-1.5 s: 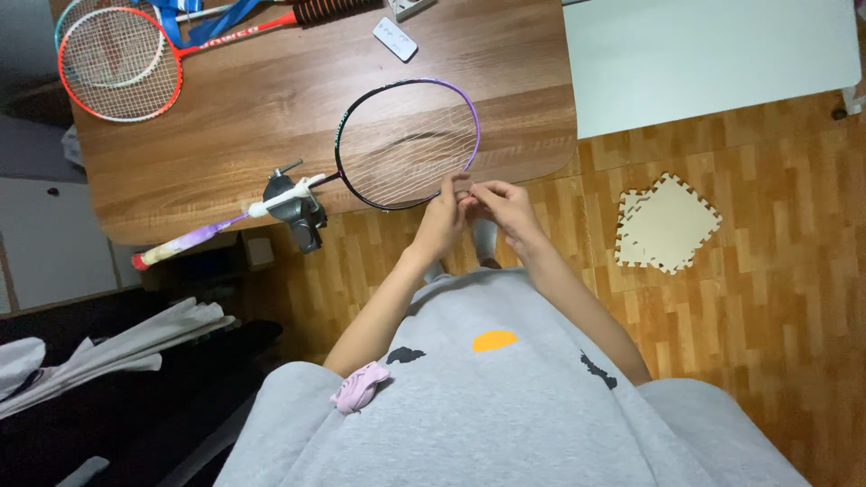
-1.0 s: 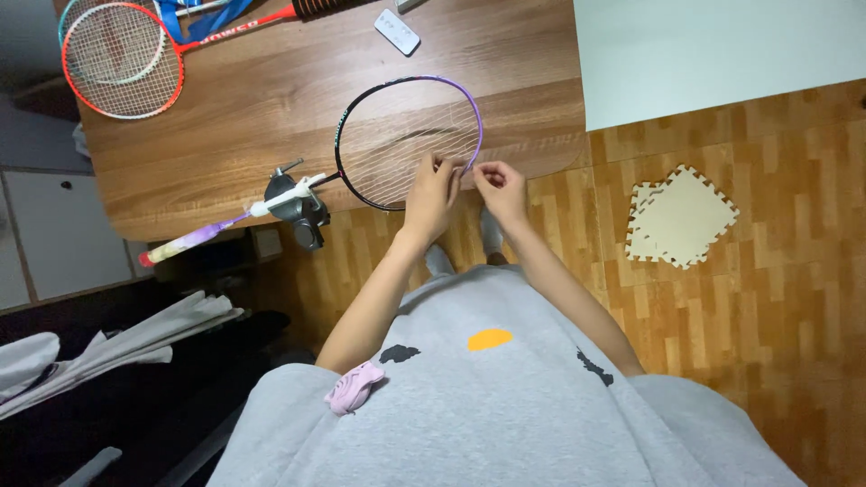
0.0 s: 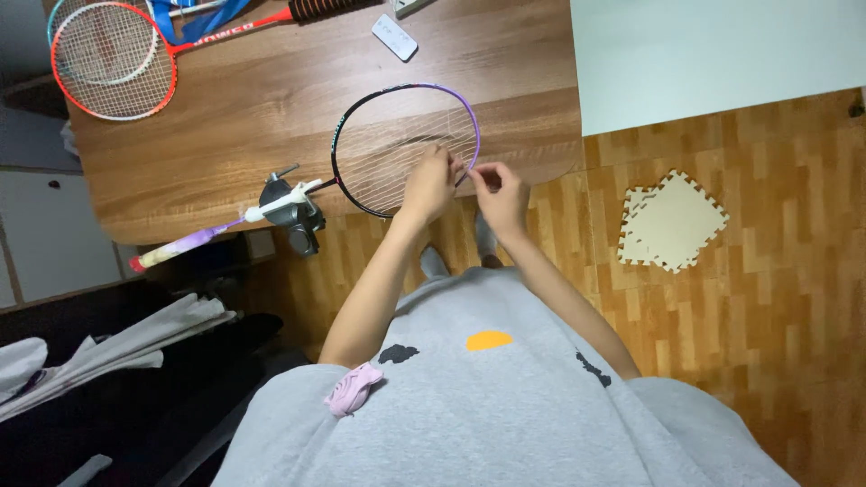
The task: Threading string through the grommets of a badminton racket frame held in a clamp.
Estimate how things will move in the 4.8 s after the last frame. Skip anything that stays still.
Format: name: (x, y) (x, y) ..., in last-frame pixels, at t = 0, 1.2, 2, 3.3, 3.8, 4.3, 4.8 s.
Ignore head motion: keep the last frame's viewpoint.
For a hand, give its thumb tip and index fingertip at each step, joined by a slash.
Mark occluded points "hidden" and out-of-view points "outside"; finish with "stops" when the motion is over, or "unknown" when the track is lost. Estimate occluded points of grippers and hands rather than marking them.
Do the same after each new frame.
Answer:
thin white racket string: (468, 169) (423, 136) (433, 179) (377, 122) (392, 141) (408, 112) (425, 104)
left hand: (458, 162)/(451, 161) (398, 140)/(400, 142) (408, 208)/(411, 201) (375, 129)/(382, 130) (389, 136)/(392, 138) (399, 113)/(403, 118) (407, 112)/(416, 95)
right hand: (472, 170)/(478, 169) (443, 122)/(442, 121) (464, 176)/(456, 161) (373, 122)/(372, 116) (388, 147)/(388, 141) (412, 121)/(416, 117) (436, 104)/(445, 108)

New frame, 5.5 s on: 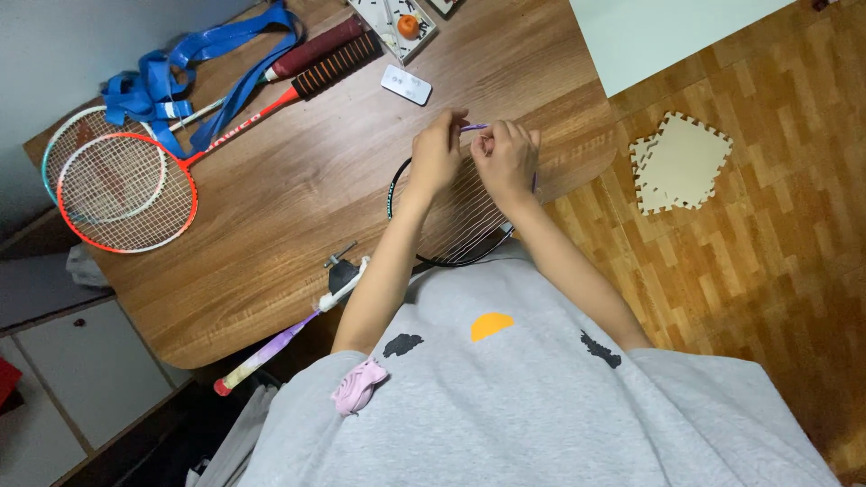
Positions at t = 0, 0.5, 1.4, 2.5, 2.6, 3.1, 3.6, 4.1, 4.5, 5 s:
thin white racket string: (472, 137) (473, 135) (475, 133) (476, 130) (476, 130) (456, 117) (413, 105) (391, 88) (375, 166) (424, 138)
left hand: (455, 126)/(462, 111) (455, 125)/(461, 111) (465, 121)/(474, 113) (477, 119)/(472, 124) (477, 116)/(470, 120) (451, 94)/(456, 104) (366, 64)/(369, 59) (373, 103)/(394, 102) (403, 124)/(407, 118) (382, 122)/(380, 131)
right hand: (476, 137)/(485, 137) (479, 131)/(487, 134) (480, 136)/(488, 135) (476, 136)/(479, 134) (475, 136)/(480, 134) (461, 151)/(480, 131) (441, 127)/(445, 130) (398, 58)/(392, 66) (366, 166)/(356, 172) (451, 120)/(449, 125)

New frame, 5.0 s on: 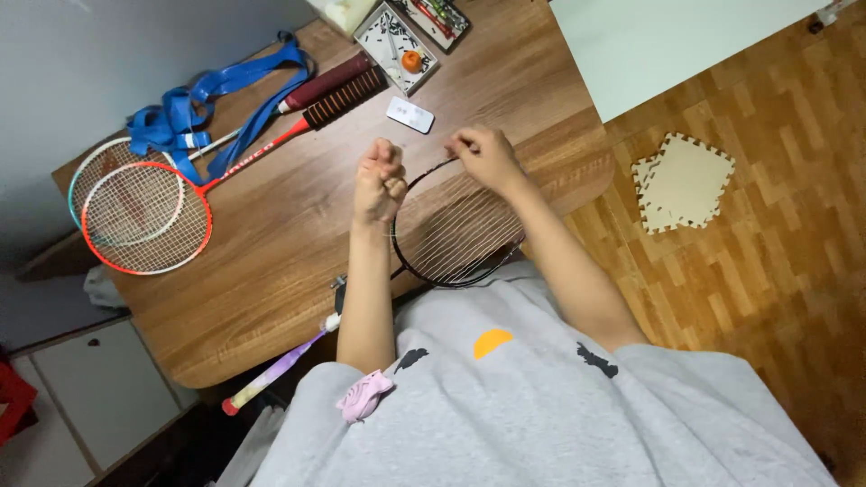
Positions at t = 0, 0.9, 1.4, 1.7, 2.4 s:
thin white racket string: (424, 160) (401, 131) (452, 135) (469, 128) (505, 191)
left hand: (383, 146)/(381, 154) (248, 179)/(266, 175) (428, 167)/(429, 171) (475, 148)/(471, 136) (465, 117)/(472, 133)
right hand: (449, 143)/(448, 147) (435, 107)/(424, 104) (509, 43)/(500, 44) outside (552, 240)/(544, 236)

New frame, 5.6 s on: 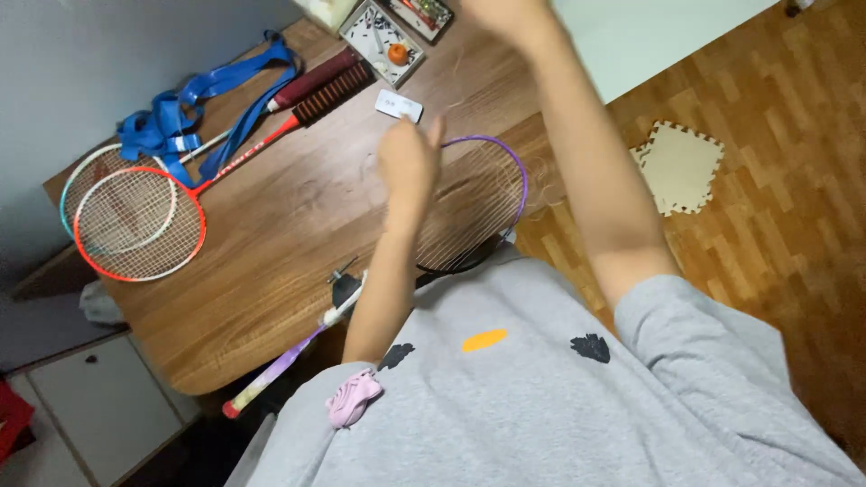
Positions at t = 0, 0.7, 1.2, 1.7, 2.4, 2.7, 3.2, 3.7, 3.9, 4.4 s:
thin white racket string: (453, 108) (484, 72) (426, 85) (498, 66) (495, 127) (496, 118) (523, 47) (509, 69) (524, 63) (482, 74)
left hand: (443, 118)/(411, 130) (479, 117)/(482, 109) (255, 41)/(269, 40) (413, 121)/(434, 101) (391, 139)/(410, 117) (388, 140)/(407, 120) (390, 141)/(408, 124) (372, 148)/(360, 120) (372, 149)/(361, 122) (382, 133)/(379, 112)
right hand: (441, 8)/(459, 17) (491, 5)/(480, 15) (466, 79)/(456, 82) unknown

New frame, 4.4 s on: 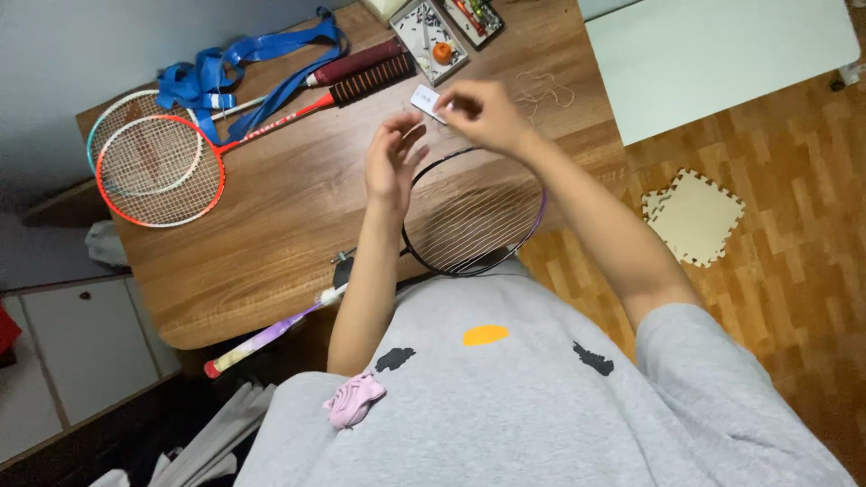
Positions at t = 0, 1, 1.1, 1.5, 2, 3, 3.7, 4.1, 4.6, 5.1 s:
thin white racket string: (507, 101) (480, 136) (481, 135) (480, 132) (474, 136) (482, 128) stops
left hand: (400, 141)/(400, 120) (483, 168)/(479, 165) (485, 168)/(481, 165) (488, 165)/(483, 161) (489, 168)/(481, 170) (537, 257)/(528, 224) (530, 251)/(527, 222) (528, 249)/(525, 218) stops
right hand: (441, 119)/(439, 114) (487, 148)/(488, 141) (488, 147)/(489, 140) (491, 145)/(493, 138) (493, 158)/(481, 151) (531, 218)/(527, 212) stops

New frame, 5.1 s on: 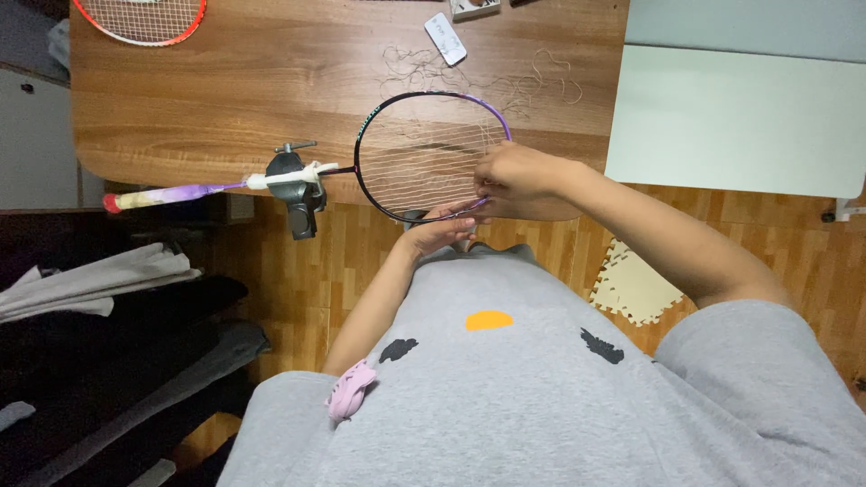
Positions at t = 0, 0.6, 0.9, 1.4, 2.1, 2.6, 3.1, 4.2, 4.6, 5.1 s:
thin white racket string: (479, 84) (473, 82) (475, 78) (474, 79) (476, 81) (481, 82) (485, 83) (469, 196) (480, 182) (450, 197)
left hand: (471, 223)/(483, 199) (473, 224)/(484, 199) (470, 223)/(481, 194) (469, 220)/(481, 192) (470, 222)/(480, 196) (474, 222)/(486, 201) (474, 223)/(486, 197) (462, 215)/(459, 219) (468, 234)/(469, 241) (426, 237)/(427, 242)
right hand: (483, 194)/(485, 188) (484, 186)/(480, 183) (482, 188)/(480, 182) (481, 188)/(479, 183) (481, 187)/(480, 181) (484, 191)/(484, 185) (490, 194)/(488, 190) (501, 270)/(498, 291) (456, 320)/(467, 346) (468, 179)/(469, 183)

